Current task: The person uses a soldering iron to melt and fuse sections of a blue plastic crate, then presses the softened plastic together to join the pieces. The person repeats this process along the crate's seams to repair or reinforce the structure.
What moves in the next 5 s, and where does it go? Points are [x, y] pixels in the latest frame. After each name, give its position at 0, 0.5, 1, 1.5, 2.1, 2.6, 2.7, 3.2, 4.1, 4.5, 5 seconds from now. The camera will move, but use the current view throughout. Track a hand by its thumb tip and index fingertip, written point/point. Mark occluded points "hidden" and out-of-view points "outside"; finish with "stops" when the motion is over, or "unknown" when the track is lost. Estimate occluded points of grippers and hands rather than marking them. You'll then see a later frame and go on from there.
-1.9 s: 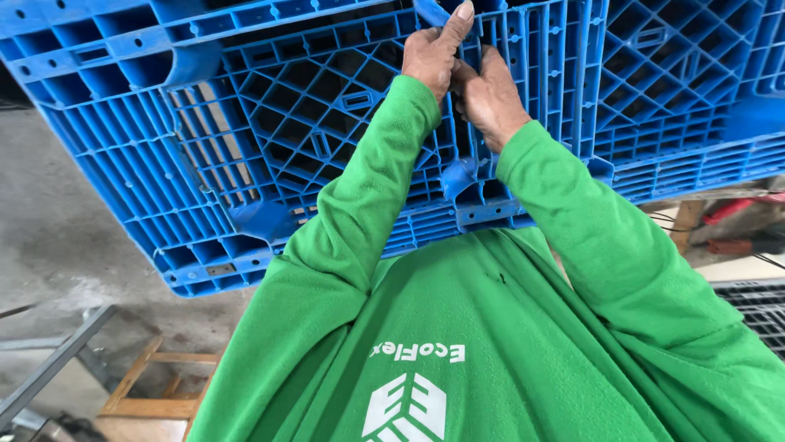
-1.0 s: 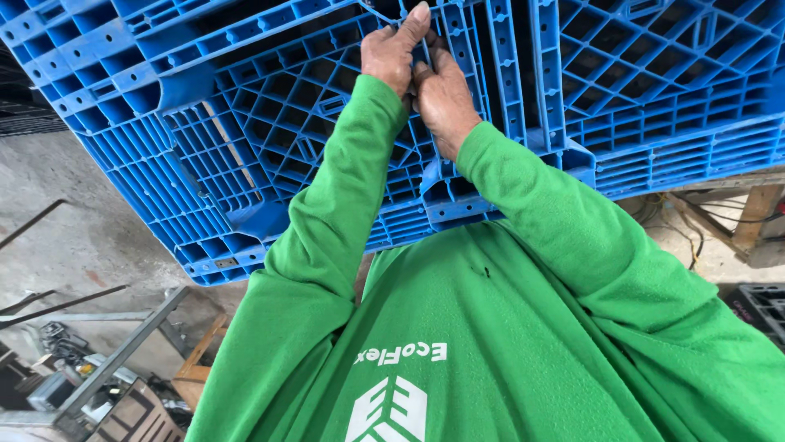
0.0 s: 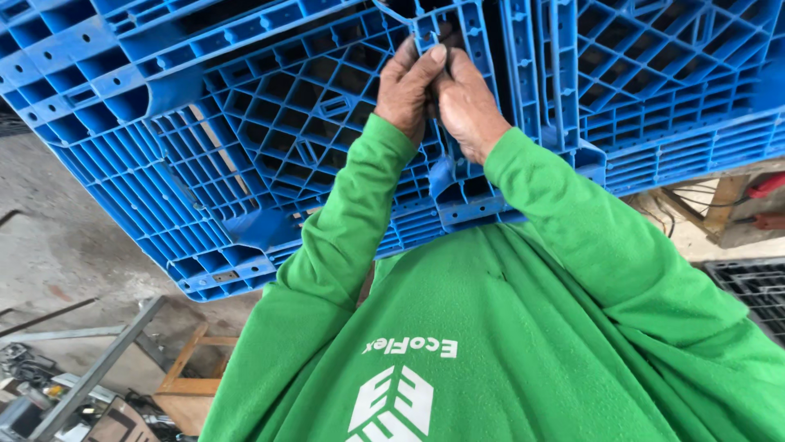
narrow blue plastic strip with holes: [438, 86] [419, 78] [419, 76] [418, 85] [435, 77] [446, 88] [447, 84] [450, 87] [444, 84] [436, 81] [435, 87]
left hand: [437, 53]/[443, 49] [429, 56]/[443, 43] [427, 56]/[440, 41] [423, 63]/[435, 55] [444, 61]/[457, 63] [419, 47]/[431, 51] [419, 44]/[429, 47] [425, 34]/[428, 46] [400, 36]/[431, 50] [416, 24]/[425, 39] [414, 32]/[428, 53]
right hand: [433, 68]/[422, 63] [426, 74]/[417, 62] [431, 77]/[420, 63] [429, 87]/[418, 76] [445, 83]/[430, 66] [441, 90]/[436, 87] [435, 93]/[433, 74] [417, 79]/[420, 46] [432, 90]/[429, 52] [431, 77]/[424, 53] [434, 81]/[428, 55]

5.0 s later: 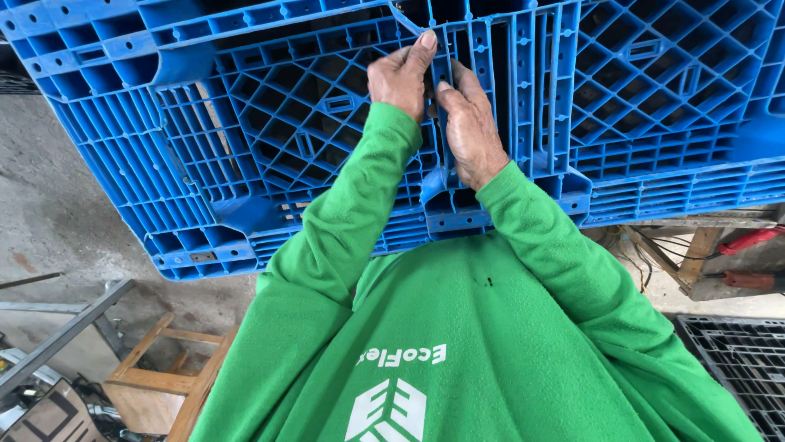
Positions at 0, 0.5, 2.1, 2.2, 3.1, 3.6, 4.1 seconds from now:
soldering iron with green and black handle: hidden hidden hidden hidden [566, 182] [533, 198] [518, 197]
narrow blue plastic strip with holes: [443, 91] [439, 88] [469, 113] [469, 113] [447, 110] [467, 124] [466, 124]
left hand: [428, 35]/[439, 58] [449, 77]/[441, 53] [460, 115]/[410, 88] [447, 99]/[395, 72] [435, 109]/[438, 117] [447, 118]/[464, 125] [452, 120]/[470, 131]
right hand: [442, 86]/[438, 60] [457, 118]/[456, 76] unknown

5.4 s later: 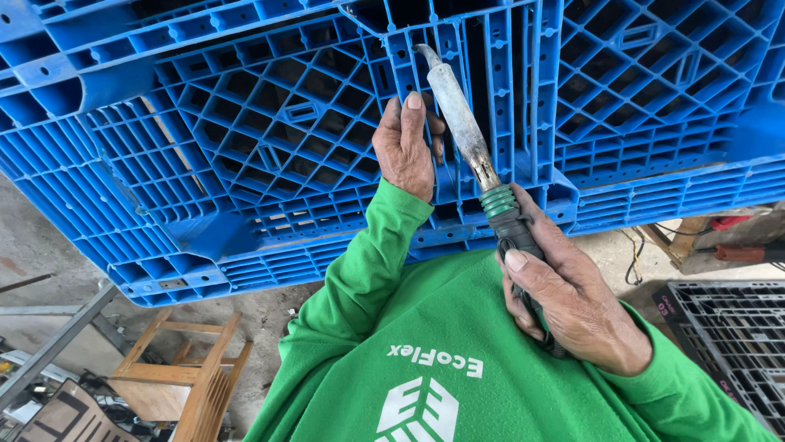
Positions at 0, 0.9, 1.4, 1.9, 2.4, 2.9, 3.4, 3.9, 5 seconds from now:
soldering iron with green and black handle: [491, 182] [497, 173] [493, 176] [494, 176] [495, 176] [491, 177] [489, 176] [490, 174] [531, 86]
narrow blue plastic strip with holes: [412, 108] [413, 104] [410, 103] [409, 105] [406, 106] [401, 107] [399, 107] [401, 106] [373, 106]
left hand: [412, 97]/[431, 113] [423, 103]/[428, 107] [424, 102]/[428, 107] [423, 101]/[428, 107] [421, 102]/[426, 107] [419, 102]/[423, 106] [419, 102]/[424, 108] [419, 101]/[423, 105] [397, 97]/[413, 109]
right hand: [514, 261]/[510, 190] [519, 257]/[514, 177] [516, 258]/[515, 185] [520, 253]/[514, 184] [517, 254]/[511, 181] [520, 256]/[509, 184] [518, 250]/[503, 183] [518, 247]/[504, 180] [639, 143]/[557, 105]

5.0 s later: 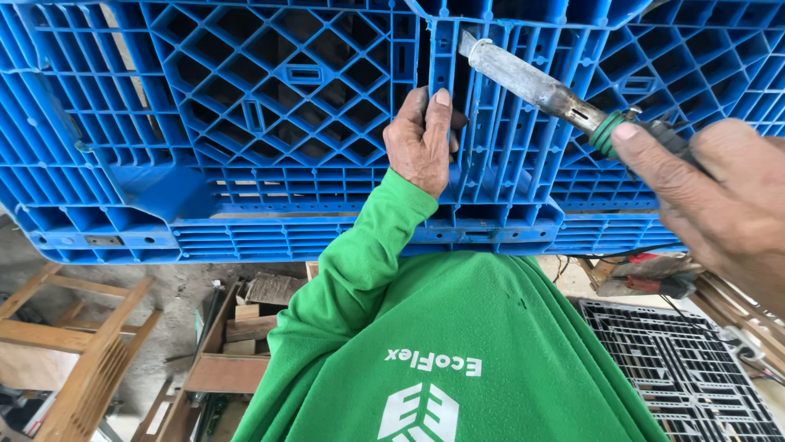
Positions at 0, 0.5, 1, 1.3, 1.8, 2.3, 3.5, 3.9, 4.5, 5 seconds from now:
soldering iron with green and black handle: [591, 120] [615, 106] [629, 106] [633, 104] [631, 101] [631, 100] [584, 153] [565, 145] [556, 143] [531, 157]
left hand: [444, 93]/[450, 109] [447, 91]/[452, 102] [447, 91]/[453, 98] [450, 92]/[455, 99] [462, 102]/[454, 95] [463, 101]/[452, 96] [452, 91]/[454, 93] [436, 85]/[452, 107] [437, 86]/[452, 105] [449, 99]/[442, 79]
right hand: [670, 195]/[621, 144] [681, 185]/[646, 142] [679, 162]/[662, 151] [686, 164]/[666, 140] [679, 148]/[672, 150] [678, 145]/[668, 136] [643, 217]/[594, 193] [632, 181]/[573, 179] [621, 187]/[570, 162] [561, 232]/[568, 163]

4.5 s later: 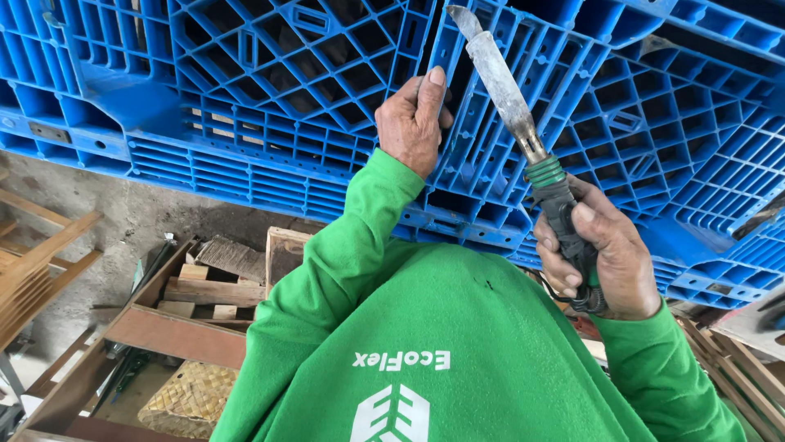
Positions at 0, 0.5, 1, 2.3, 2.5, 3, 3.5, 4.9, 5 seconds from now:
soldering iron with green and black handle: [537, 157] [511, 163] [495, 161] [582, 101] [608, 104] [634, 76] [650, 75] [622, 97] [623, 98]
left hand: [439, 75]/[449, 101] [448, 92]/[446, 72] [454, 88]/[444, 54] stops
right hand: [587, 211]/[546, 181] [522, 243]/[545, 178] [510, 234]/[521, 169] [642, 179]/[623, 101] [659, 185]/[651, 102] [686, 151]/[692, 68] [723, 135]/[751, 62] [688, 170]/[723, 109] [688, 173]/[728, 113]

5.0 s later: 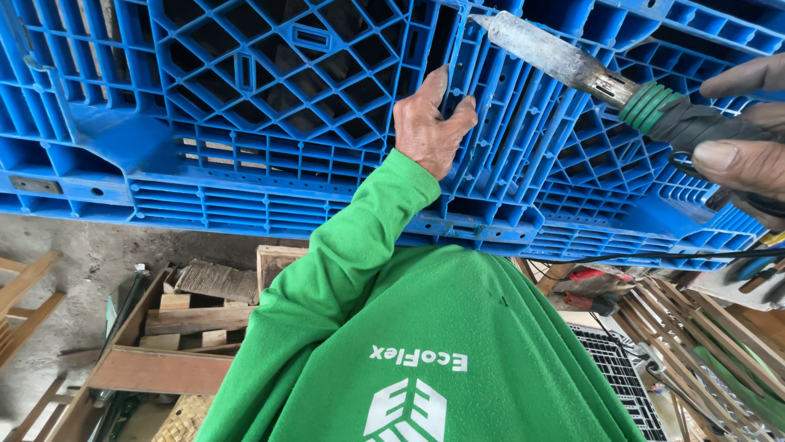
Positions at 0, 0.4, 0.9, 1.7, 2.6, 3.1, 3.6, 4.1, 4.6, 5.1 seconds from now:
soldering iron with green and black handle: [628, 96] [611, 109] [619, 121] [671, 79] [570, 160] [584, 139] [656, 67] [577, 125] [591, 119] [601, 109]
left hand: [472, 102]/[459, 65] [470, 99]/[462, 64] [474, 96]/[461, 63] [474, 100]/[461, 67] [468, 99]/[463, 99] [465, 100]/[460, 98] [473, 89]/[464, 91] [480, 84]/[462, 92] [482, 88]/[458, 104] [479, 91]/[463, 102]
right hand: [699, 160]/[722, 103] [677, 164]/[714, 101] [671, 194]/[657, 144] [704, 94]/[704, 118] [593, 229]/[606, 169] [618, 216]/[610, 178] [682, 155]/[692, 72] [615, 174]/[588, 153] [638, 154]/[608, 113] [645, 146]/[623, 100]

